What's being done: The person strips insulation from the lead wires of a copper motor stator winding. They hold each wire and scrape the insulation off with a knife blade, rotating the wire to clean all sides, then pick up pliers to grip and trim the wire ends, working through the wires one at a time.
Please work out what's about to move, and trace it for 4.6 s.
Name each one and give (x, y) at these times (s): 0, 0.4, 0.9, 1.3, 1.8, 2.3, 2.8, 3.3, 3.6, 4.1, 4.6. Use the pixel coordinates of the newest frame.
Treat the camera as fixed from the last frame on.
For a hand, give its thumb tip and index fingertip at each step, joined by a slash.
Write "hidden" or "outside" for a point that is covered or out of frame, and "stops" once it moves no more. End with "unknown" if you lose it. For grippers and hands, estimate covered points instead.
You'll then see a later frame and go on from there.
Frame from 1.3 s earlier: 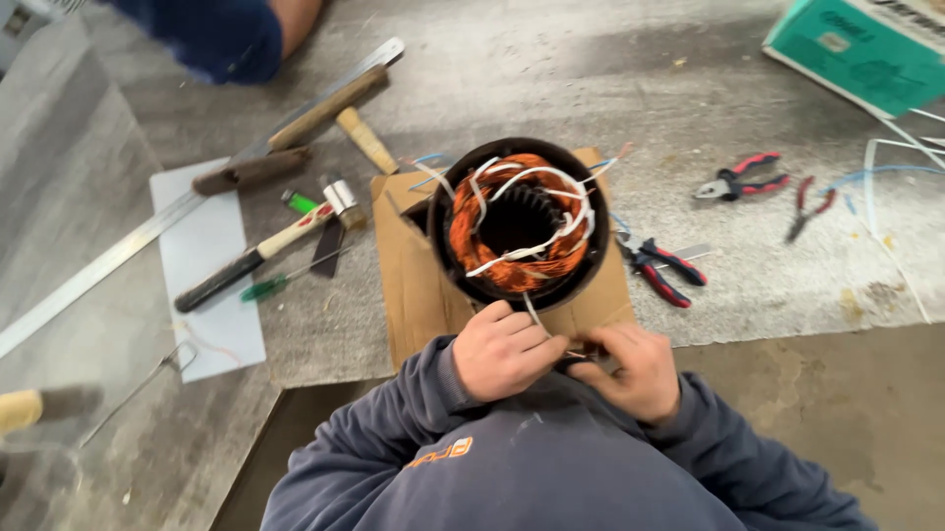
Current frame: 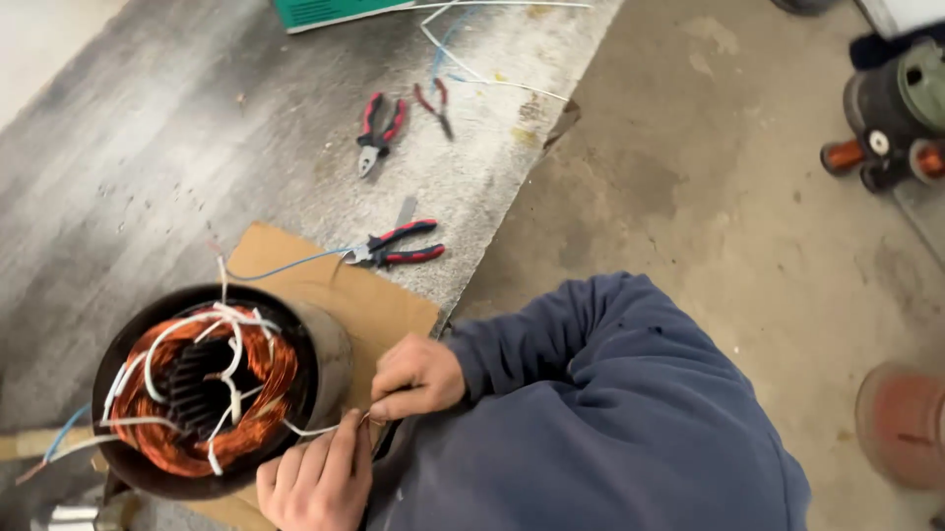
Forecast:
left hand: (358, 417)/(353, 410) (351, 416)/(345, 413) (349, 439)/(338, 427) (349, 441)/(339, 431) (217, 464)/(178, 465) (223, 461)/(215, 453) (195, 462)/(180, 458) (101, 432)/(89, 432) (110, 431)/(103, 428) (116, 426)/(78, 412) outside
right hand: (376, 412)/(383, 415) (374, 411)/(354, 405) (386, 399)/(412, 409) (382, 402)/(392, 396) (397, 403)/(399, 395) (406, 411)/(403, 398) (398, 396)/(388, 388) (382, 371)/(380, 362) (380, 366)/(380, 357) (377, 359)/(377, 349) (380, 342)/(377, 332)

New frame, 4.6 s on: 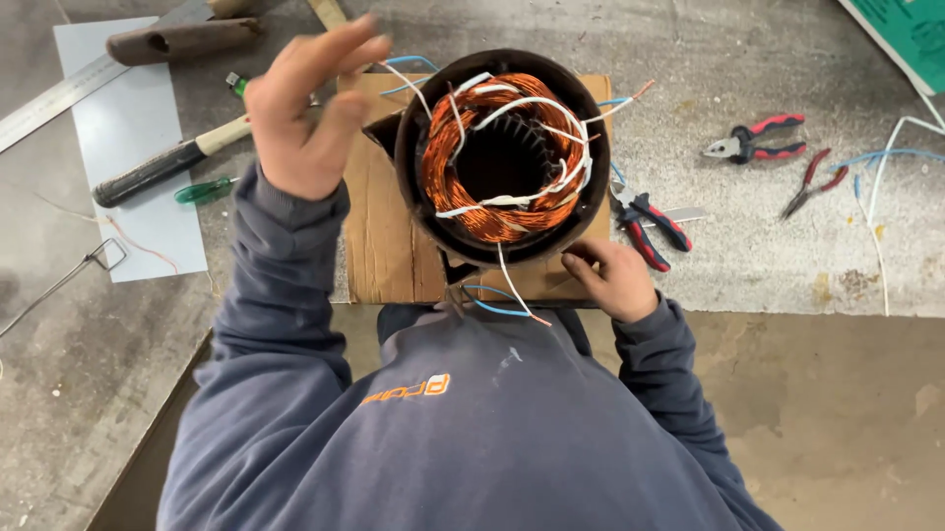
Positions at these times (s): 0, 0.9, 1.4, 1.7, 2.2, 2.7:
motor stator with copper windings: (502, 158) (502, 153) (523, 160) (519, 174) (475, 187) (480, 179)
brown cardboard sheet: (472, 207) (464, 208) (436, 190) (440, 184) (468, 186) (477, 176)
red and black cutting pliers: (644, 221) (644, 221) (644, 221) (644, 221) (645, 173) (762, 144)
left hand: (364, 96)/(360, 37) (352, 127)/(377, 133) (386, 218)/(396, 221) (429, 301)/(434, 278) (383, 286)/(375, 259) (389, 281)/(369, 248)
right hand: (566, 261)/(569, 251) (547, 226)/(541, 211) (531, 183)/(530, 166) (554, 170)/(554, 151) (623, 204)/(623, 175) (595, 124)/(597, 90)

